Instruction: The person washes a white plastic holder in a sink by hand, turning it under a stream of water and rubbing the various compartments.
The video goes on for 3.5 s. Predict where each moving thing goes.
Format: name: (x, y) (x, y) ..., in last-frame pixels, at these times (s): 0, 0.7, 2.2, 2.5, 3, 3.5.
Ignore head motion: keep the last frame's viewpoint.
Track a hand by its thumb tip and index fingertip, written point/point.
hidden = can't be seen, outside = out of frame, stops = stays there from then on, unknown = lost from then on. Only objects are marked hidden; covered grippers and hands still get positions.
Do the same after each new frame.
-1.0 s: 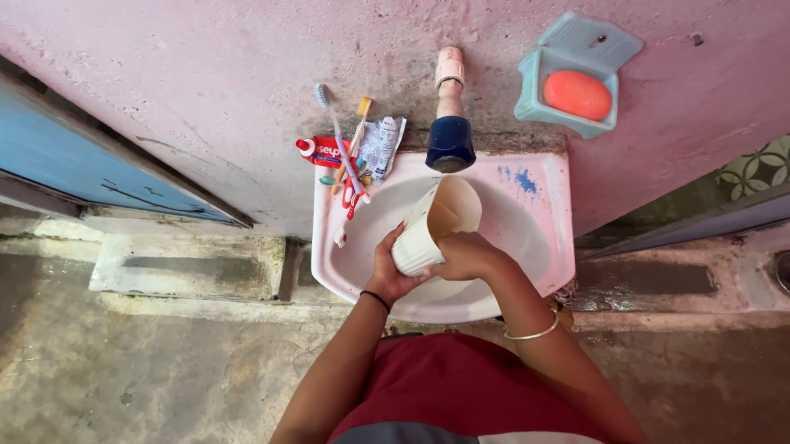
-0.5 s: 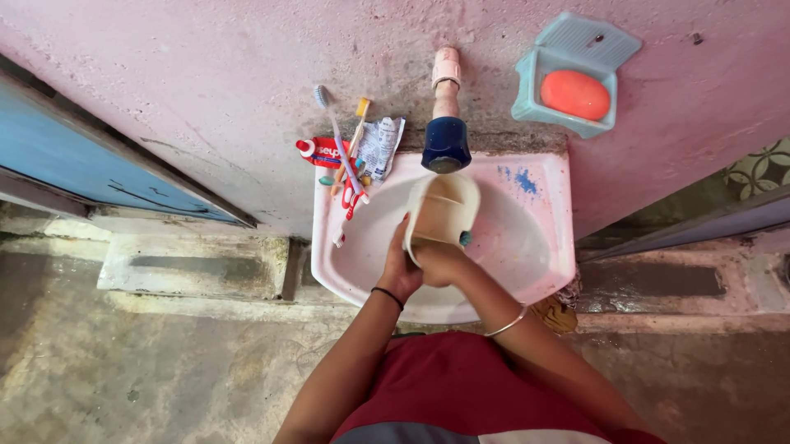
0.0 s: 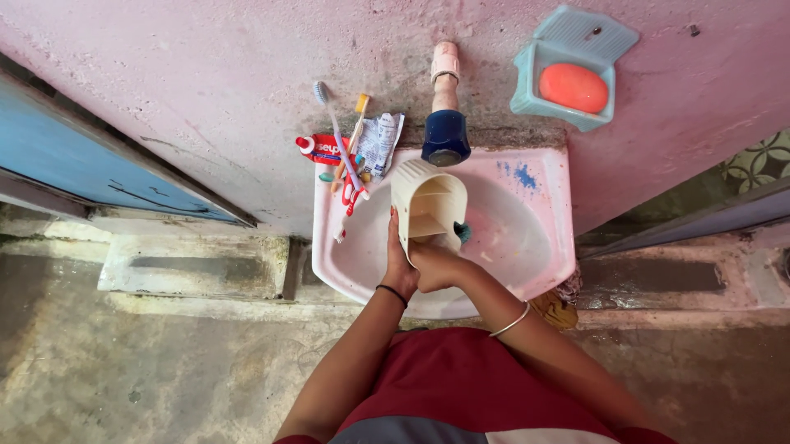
white plastic holder: (428, 210) (429, 209) (455, 239) (453, 238) (453, 240) (454, 223)
left hand: (393, 211)/(414, 203) (390, 207)/(426, 206) (482, 158)/(432, 111) (462, 133)/(435, 109) (432, 133)/(428, 95) (438, 151)/(420, 110)
right hand: (424, 279)/(415, 252) (442, 281)/(417, 249) (445, 159)/(422, 171) (423, 144)/(417, 140) (461, 131)/(443, 113) (426, 140)/(413, 146)

